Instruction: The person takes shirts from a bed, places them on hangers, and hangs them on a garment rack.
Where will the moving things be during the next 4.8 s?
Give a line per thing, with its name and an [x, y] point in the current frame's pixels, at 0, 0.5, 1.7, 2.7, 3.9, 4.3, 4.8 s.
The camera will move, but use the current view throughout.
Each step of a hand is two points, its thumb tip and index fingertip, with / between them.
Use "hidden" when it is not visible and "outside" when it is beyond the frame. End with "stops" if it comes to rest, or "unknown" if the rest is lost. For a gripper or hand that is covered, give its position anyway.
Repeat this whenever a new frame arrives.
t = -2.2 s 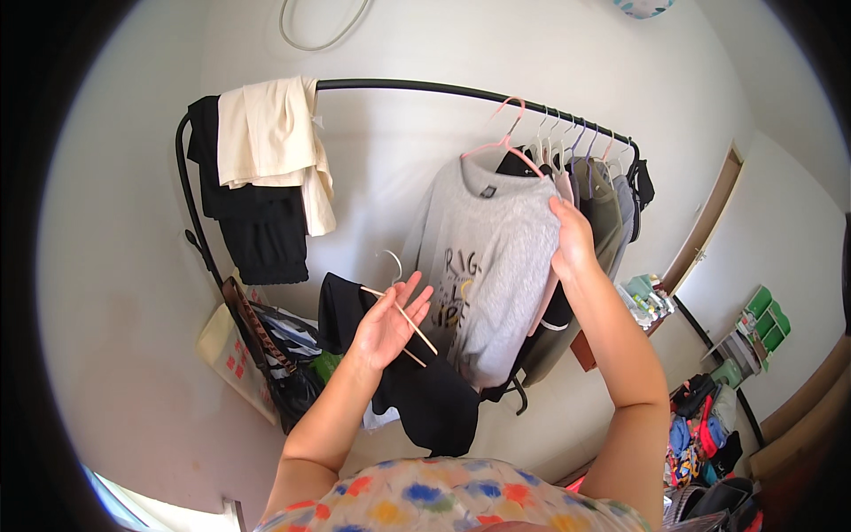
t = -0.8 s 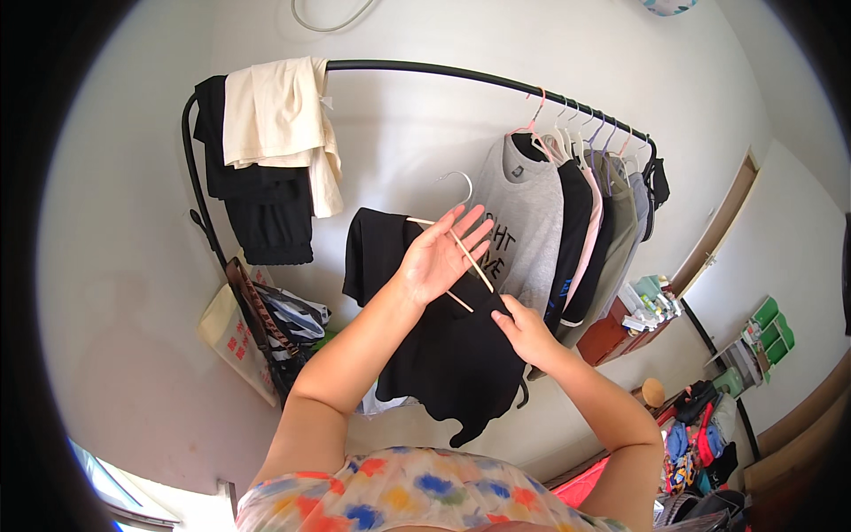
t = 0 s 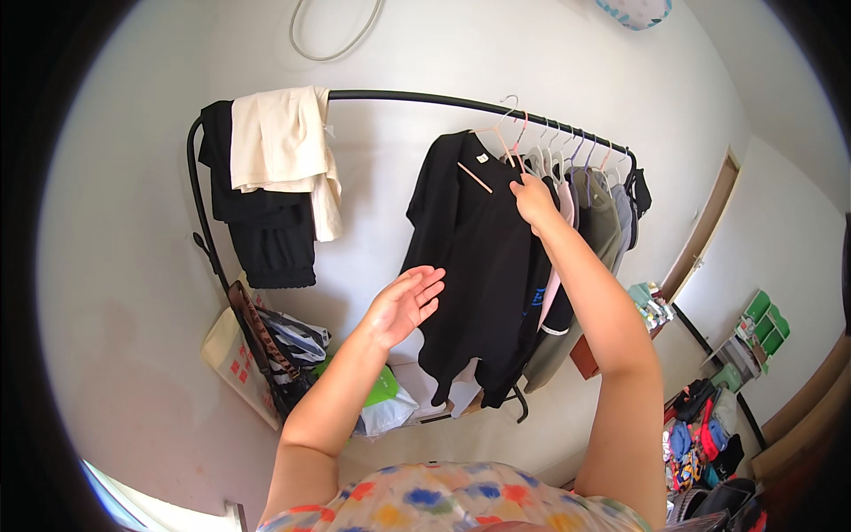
pink top with brown trim: hidden hidden [628, 519] outside outside outside [674, 531]
left hand: [417, 275]/[429, 271] [431, 297]/[438, 293] [629, 432]/[630, 432] [607, 516]/[606, 518] [610, 523]/[605, 522] [633, 526]/[627, 526] outside
right hand: [511, 184]/[515, 186] [522, 219]/[529, 200] [622, 473]/[619, 473] outside outside outside outside

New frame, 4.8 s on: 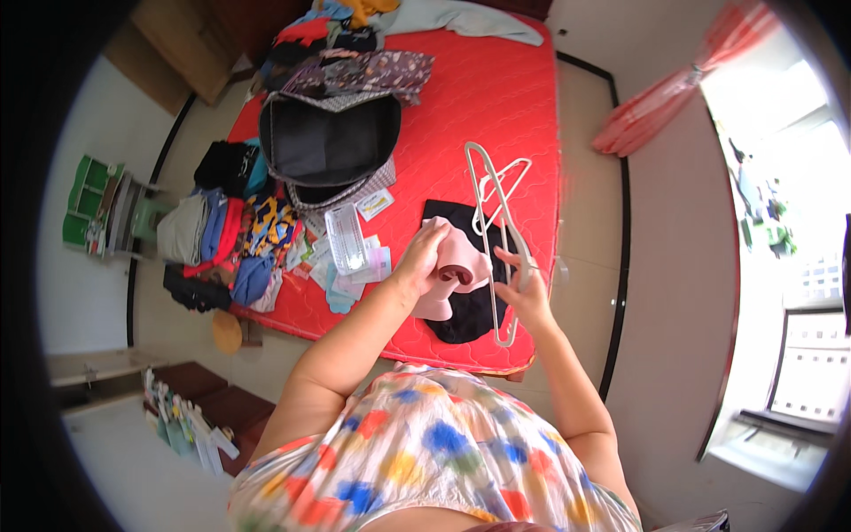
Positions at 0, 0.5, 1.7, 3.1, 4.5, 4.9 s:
pink top with brown trim: [449, 269] [456, 289] [453, 293] [416, 262] [440, 306] [431, 280]
white plastic hanger: [497, 242] [495, 212] [573, 280] [483, 296] [500, 300] [482, 202]
left hand: [442, 225]/[454, 228] [453, 260]/[455, 239] [409, 217]/[414, 221] [464, 338]/[478, 325] [454, 264]/[449, 257] [393, 209]/[365, 211]
right hand: [499, 288]/[505, 260] [518, 257]/[511, 240] [585, 299]/[578, 299] [490, 287]/[485, 276] [511, 284]/[513, 279] [513, 308]/[516, 302]

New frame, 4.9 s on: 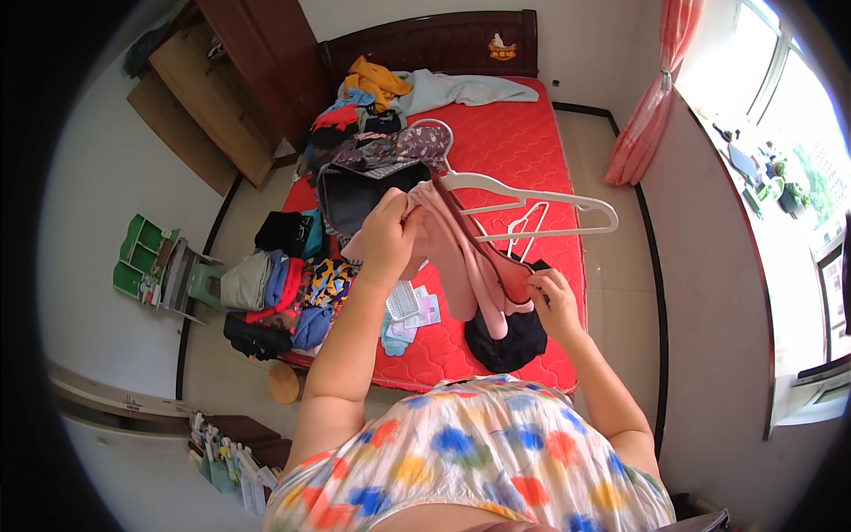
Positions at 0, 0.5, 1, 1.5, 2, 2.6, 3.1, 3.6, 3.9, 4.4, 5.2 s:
pink top with brown trim: [459, 259] [447, 271] [469, 289] [458, 275] [450, 285] [459, 266] [445, 261] [464, 288] [440, 293] [417, 308] [425, 331]
white plastic hanger: [485, 202] [474, 210] [460, 233] [484, 235] [466, 231] [525, 222] [512, 204] [460, 232] [431, 239] [404, 271] [420, 289]
left hand: [426, 210]/[408, 213] [410, 218]/[393, 224] [397, 238]/[384, 238] [422, 240]/[408, 239] [412, 246]/[399, 243] [370, 240]/[361, 229] [327, 236]/[321, 228] [399, 242]/[397, 238] [373, 245]/[359, 234] [384, 312]/[373, 297] [387, 343]/[378, 325]
right hand: [532, 290]/[533, 283] [528, 276]/[524, 269] [577, 250]/[569, 239] [565, 258]/[549, 226] [552, 234]/[548, 222] [571, 232]/[575, 232] [583, 220]/[586, 223] [545, 239]/[547, 231] [529, 255]/[534, 253] [474, 283]/[475, 290] [460, 299]/[462, 306]

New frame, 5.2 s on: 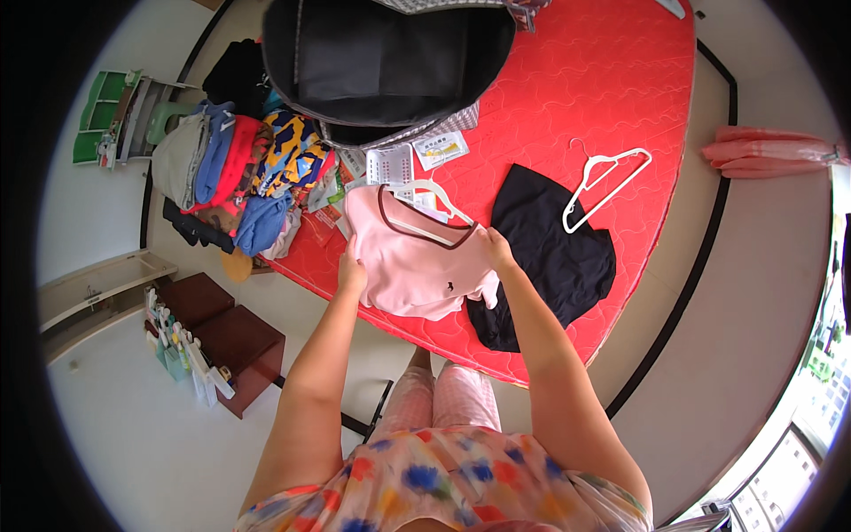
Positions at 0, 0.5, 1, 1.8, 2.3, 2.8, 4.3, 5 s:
white plastic hanger: [604, 184] [604, 184] [612, 170] [643, 265] [651, 348] [706, 406] outside outside
black short-sleeved top: [548, 259] [548, 259] [548, 259] [527, 266] [570, 283] [561, 313] [560, 385] [522, 385]
left hand: [359, 263]/[351, 235] [408, 263]/[408, 239] [471, 281]/[481, 266] [489, 326]/[490, 324] [566, 320]/[573, 314] [536, 429]/[556, 420] [699, 523]/[705, 493] [632, 493]/[653, 467]
right hand: [479, 230]/[478, 237] [543, 228]/[548, 219] [572, 218]/[574, 204] [609, 313]/[610, 294] [579, 361]/[607, 346] [634, 376]/[647, 369] [663, 500]/[709, 476] [660, 526]/outside

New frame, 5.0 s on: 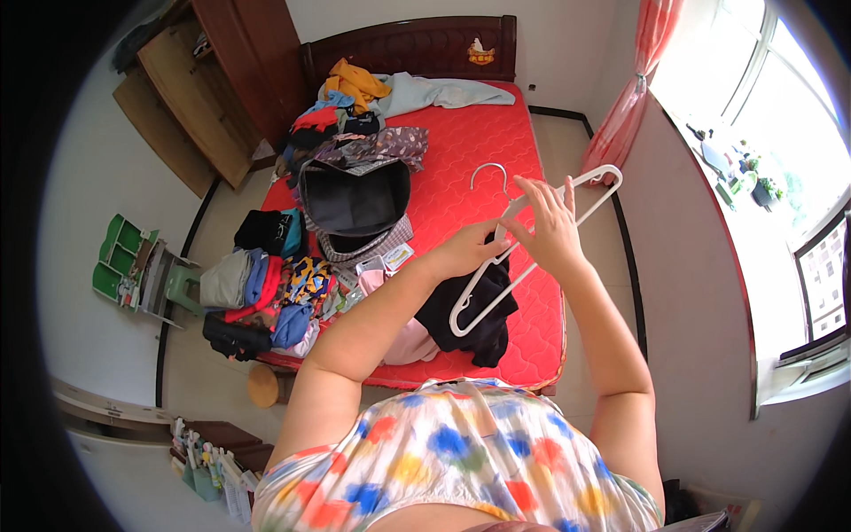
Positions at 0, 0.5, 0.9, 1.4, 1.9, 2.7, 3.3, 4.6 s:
white plastic hanger: [532, 242] [575, 268] [515, 253] [543, 245] [536, 225] [590, 242] [532, 243] [628, 231]
black short-sleeved top: [472, 306] [439, 283] [447, 269] [472, 255] [477, 248] [495, 268] [484, 285] [524, 251]
left hand: [507, 243]/[512, 234] [435, 185]/[439, 187] [451, 171]/[457, 174] [444, 178]/[451, 163] [462, 195]/[461, 164] [458, 222]/[475, 219] [491, 226]/[505, 228] [475, 192]/[481, 186]
right hand: [512, 221]/[524, 181] [616, 243]/[610, 250] [506, 279]/[505, 252] [520, 245]/[526, 229] [526, 215]/[533, 211] [578, 227]/[585, 219] [518, 254]/[526, 247] [625, 225]/[625, 233]

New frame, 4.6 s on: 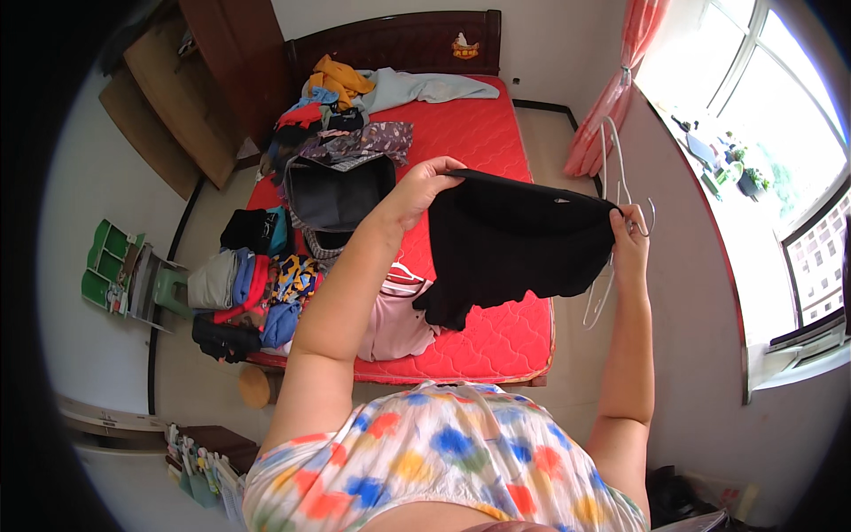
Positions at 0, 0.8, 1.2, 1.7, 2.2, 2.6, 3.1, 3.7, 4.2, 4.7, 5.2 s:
white plastic hanger: [616, 219] [534, 280] [508, 273] [523, 282] [534, 285] [537, 245] [514, 184] [499, 184] [476, 185] [478, 218] [476, 216]
black short-sleeved top: [512, 242] [455, 258] [463, 274] [472, 278] [485, 278] [484, 276] [461, 246] [453, 252] [474, 255] [482, 275] [470, 274]
left hand: [463, 183]/[468, 177] [465, 183]/[471, 182] [494, 236]/[508, 224] [485, 231]/[489, 218] [510, 238]/[507, 226] [489, 224]/[481, 214] [449, 183]/[439, 182] [430, 185]/[423, 187] [403, 189]/[395, 188] [416, 211]/[409, 204] [411, 216]/[404, 211]
right hand: [613, 214]/[613, 222] [564, 282]/[556, 270] [513, 256]/[514, 251] [528, 267]/[532, 264] [535, 265]/[536, 257] [556, 249]/[565, 242] [493, 269]/[490, 252] [500, 264]/[493, 252] [589, 236]/[579, 216] [595, 271]/[577, 239] [554, 237]/[549, 220]

